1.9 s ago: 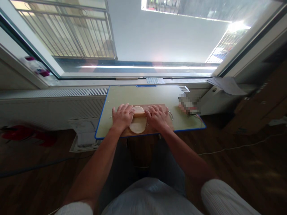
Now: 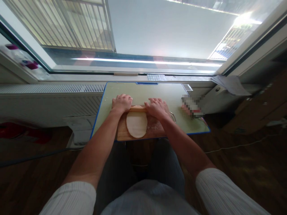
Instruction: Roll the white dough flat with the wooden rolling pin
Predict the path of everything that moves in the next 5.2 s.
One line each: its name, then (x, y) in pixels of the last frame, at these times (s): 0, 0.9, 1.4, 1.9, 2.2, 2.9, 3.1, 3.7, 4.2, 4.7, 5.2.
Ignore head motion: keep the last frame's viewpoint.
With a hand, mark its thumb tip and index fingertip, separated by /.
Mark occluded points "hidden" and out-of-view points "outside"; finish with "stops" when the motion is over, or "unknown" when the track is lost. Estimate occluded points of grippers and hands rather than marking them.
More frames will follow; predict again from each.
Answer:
wooden rolling pin: (139, 110) (139, 114) (139, 118) (140, 124) (140, 125) (140, 118) (139, 117) (138, 113) (139, 114) (139, 117) (140, 119)
left hand: (131, 99)/(131, 99) (130, 106)/(130, 104) (128, 112)/(129, 107) (127, 126)/(126, 117) (128, 123)/(128, 121) (128, 112)/(128, 108) (128, 110)/(127, 107) (127, 102)/(127, 101) (128, 104)/(128, 103) (128, 109)/(128, 106) (128, 114)/(128, 110)
right hand: (147, 102)/(148, 100) (145, 112)/(149, 109) (146, 120)/(150, 112) (147, 131)/(150, 121) (150, 122)/(150, 121) (145, 110)/(148, 109) (145, 109)/(147, 108) (143, 100)/(146, 100) (144, 104)/(147, 101) (147, 109)/(149, 110) (148, 115)/(151, 111)

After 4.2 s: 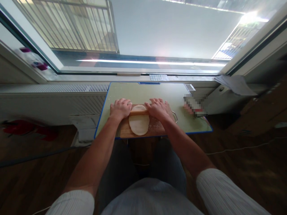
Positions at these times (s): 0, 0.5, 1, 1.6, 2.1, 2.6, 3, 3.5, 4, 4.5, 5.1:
wooden rolling pin: (141, 113) (141, 115) (142, 118) (142, 123) (142, 128) (143, 123) (142, 119) (141, 115) (141, 116) (142, 121) (142, 128)
left hand: (130, 103)/(130, 102) (131, 108)/(130, 105) (131, 112)/(130, 108) (131, 122)/(129, 114) (130, 134)/(128, 123) (131, 122)/(130, 113) (131, 114)/(131, 108) (131, 106)/(130, 103) (131, 108)/(130, 105) (130, 119)/(129, 112) (129, 133)/(128, 123)
right hand: (146, 103)/(149, 100) (149, 108)/(151, 109) (150, 114)/(152, 110) (151, 126)/(155, 117) (152, 138)/(157, 125) (151, 127)/(155, 116) (150, 118)/(153, 110) (148, 108)/(151, 106) (149, 111)/(151, 108) (150, 124)/(154, 115) (151, 140)/(157, 125)

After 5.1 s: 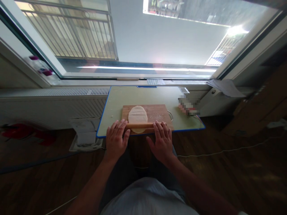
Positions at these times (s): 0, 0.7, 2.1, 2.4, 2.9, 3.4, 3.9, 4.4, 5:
wooden rolling pin: (140, 125) (140, 123) (139, 111) (139, 111) (140, 113) (140, 116) (140, 119) (140, 122) (140, 125)
left hand: (129, 130)/(128, 121) (130, 123)/(128, 115) (131, 101)/(130, 101) (131, 101)/(130, 102) (131, 106)/(131, 105) (131, 109)/(131, 107) (131, 115)/(129, 110) (131, 123)/(129, 116) (130, 134)/(128, 123)
right hand: (149, 136)/(153, 123) (147, 128)/(152, 117) (144, 103)/(147, 103) (145, 104)/(147, 103) (146, 107)/(149, 108) (146, 112)/(149, 109) (147, 119)/(150, 112) (148, 127)/(151, 117) unknown

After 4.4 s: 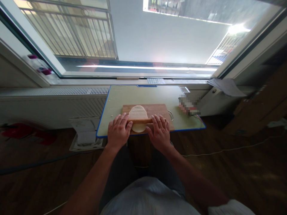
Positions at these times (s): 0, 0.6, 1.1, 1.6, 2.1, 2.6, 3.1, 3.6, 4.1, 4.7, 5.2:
wooden rolling pin: (140, 121) (140, 125) (140, 121) (140, 117) (139, 113) (139, 110) (139, 107) (139, 106) (139, 108) (139, 109) (139, 111)
left hand: (131, 123)/(129, 115) (130, 134)/(128, 123) (131, 125)/(128, 115) (131, 113)/(129, 108) (131, 105)/(129, 104) (131, 100)/(130, 101) (129, 94)/(128, 97) (129, 93)/(127, 95) (130, 97)/(129, 99) (131, 101)/(130, 101) (131, 104)/(131, 104)

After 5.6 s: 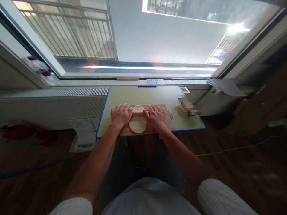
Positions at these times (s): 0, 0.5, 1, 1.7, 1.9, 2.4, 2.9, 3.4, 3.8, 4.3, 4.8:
wooden rolling pin: (139, 114) (140, 118) (140, 120) (139, 117) (139, 120) (139, 123) (139, 125) (140, 129) (140, 129) (140, 124) (139, 120)
left hand: (130, 108)/(130, 106) (130, 116)/(130, 110) (130, 119)/(131, 113) (128, 108)/(127, 105) (128, 112)/(127, 108) (128, 118)/(127, 114) (129, 124)/(126, 117) (128, 133)/(127, 123) (128, 132)/(126, 122) (129, 120)/(128, 113) (129, 112)/(128, 108)
right hand: (145, 110)/(148, 106) (146, 119)/(150, 111) (149, 119)/(151, 114) (147, 108)/(151, 106) (149, 112)/(152, 108) (151, 118)/(154, 112) (152, 126)/(156, 117) (152, 135)/(157, 124) (153, 135)/(157, 124) (151, 123)/(156, 115) (150, 113)/(152, 110)

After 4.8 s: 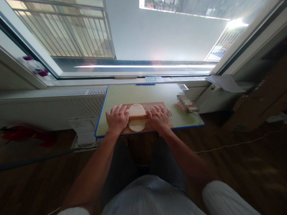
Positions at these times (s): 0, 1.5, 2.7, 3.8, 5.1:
wooden rolling pin: (138, 118) (137, 113) (138, 118) (138, 117) (136, 112)
left hand: (127, 110)/(127, 107) (128, 103)/(127, 103) (130, 116)/(129, 111) (130, 113)/(130, 109) (129, 104)/(127, 103)
right hand: (148, 111)/(150, 108) (147, 104)/(148, 105) (145, 120)/(150, 112) (143, 117)/(148, 110) (140, 105)/(144, 102)

